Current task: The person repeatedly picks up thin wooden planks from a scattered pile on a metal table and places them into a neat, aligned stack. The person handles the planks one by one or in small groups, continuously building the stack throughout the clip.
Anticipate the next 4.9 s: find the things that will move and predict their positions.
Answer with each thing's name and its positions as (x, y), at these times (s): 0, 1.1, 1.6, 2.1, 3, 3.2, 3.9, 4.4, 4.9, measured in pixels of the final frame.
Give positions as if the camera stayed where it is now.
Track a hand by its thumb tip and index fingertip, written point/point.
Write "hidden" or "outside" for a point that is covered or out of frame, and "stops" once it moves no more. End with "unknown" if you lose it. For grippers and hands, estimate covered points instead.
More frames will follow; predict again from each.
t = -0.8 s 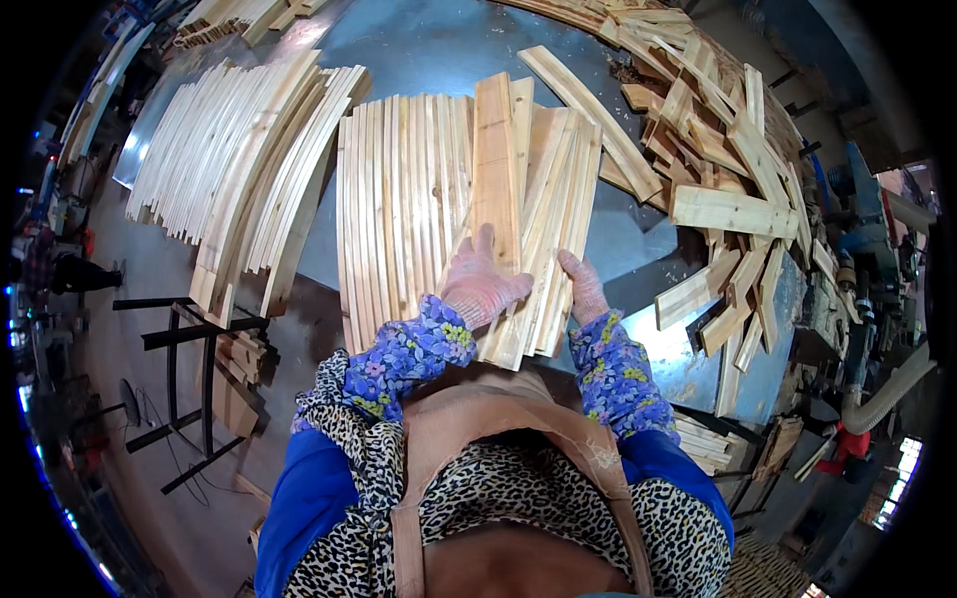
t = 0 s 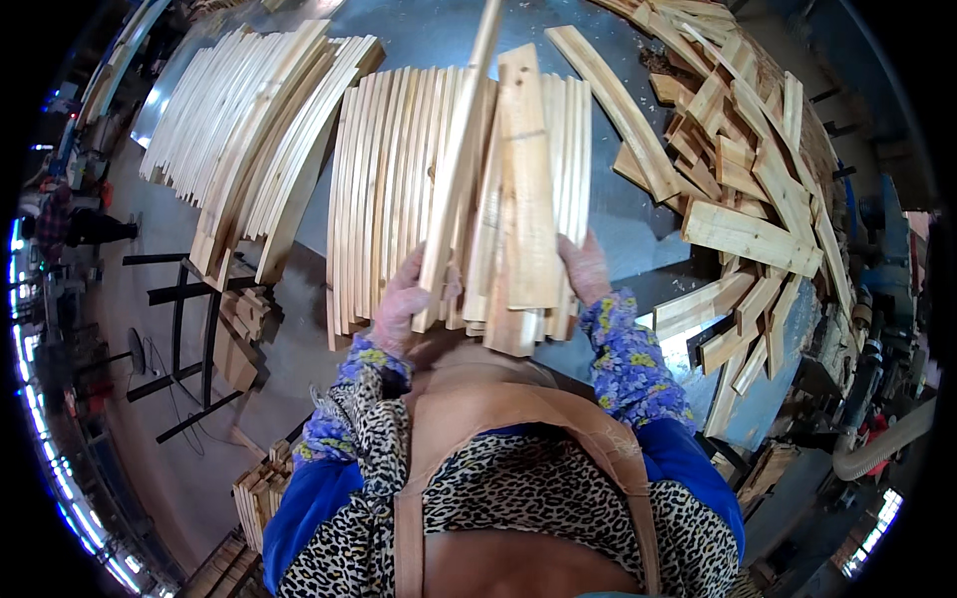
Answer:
long wide wooden plank: (461, 164) (287, 123) (221, 105) (245, 109) (181, 126) (171, 117) (177, 103) stops
row of thin pale wooden planks: (434, 202) (358, 181) (299, 140) (303, 132) (278, 111) stops
small bunch of wooden planks: hidden hidden hidden hidden hidden hidden (361, 94) (326, 111) (424, 76)
left hand: (435, 290)/(443, 243) (313, 233)/(345, 192) (263, 197)/(282, 160) (253, 189)/(272, 164) (260, 134)/(268, 128) (221, 85)/(238, 81) (349, 138)/(349, 94) (312, 136)/(305, 96) (411, 120)/(405, 81)
right hand: (556, 234)/(566, 221) (471, 203)/(500, 189) (394, 131)/(419, 126) (387, 126)/(416, 119) (386, 153)/(405, 144) (385, 144)/(417, 127) (368, 131)/(411, 127) (395, 132)/(426, 139) (482, 126)/(459, 119)

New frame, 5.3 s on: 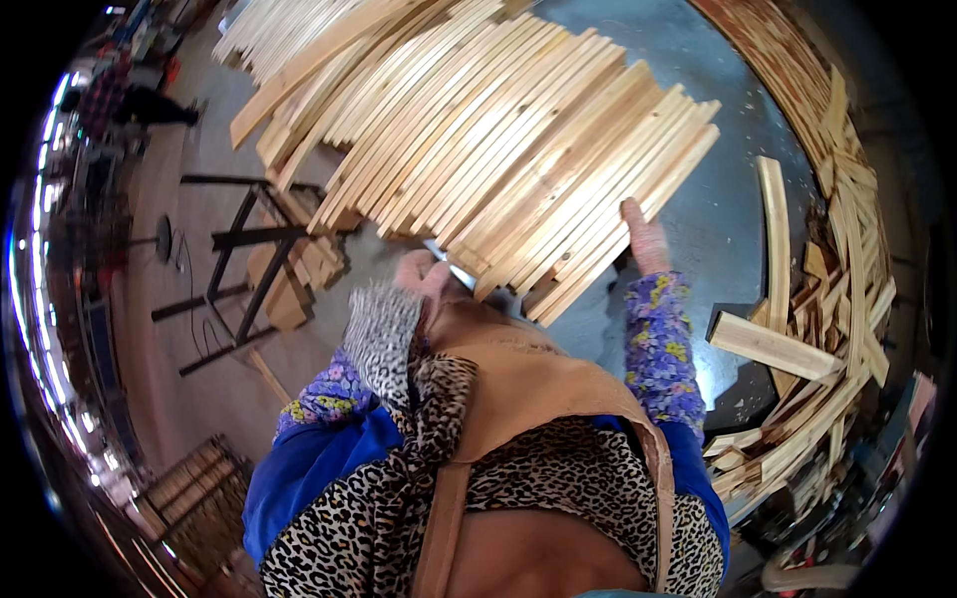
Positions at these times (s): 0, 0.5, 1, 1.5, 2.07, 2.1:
row of thin pale wooden planks: (486, 149) (486, 149) (463, 160) (342, 153) (454, 127) (453, 123)
small bunch of wooden planks: (625, 209) (632, 225) (641, 208) (663, 212) (638, 218) (623, 218)
knotty wooden plank: (550, 172) (559, 184) (568, 160) (568, 160) hidden hidden
left hand: (451, 262)/(440, 253) (485, 280)/(480, 260) (439, 267)/(414, 233) (359, 206)/(349, 174) (348, 207)/(340, 191) (340, 199)/(332, 185)
right hand: (624, 198)/(634, 197) (647, 204)/(637, 214) (642, 189)/(640, 199) (668, 195)/(660, 208) (628, 232)/(631, 215) (614, 243)/(624, 216)

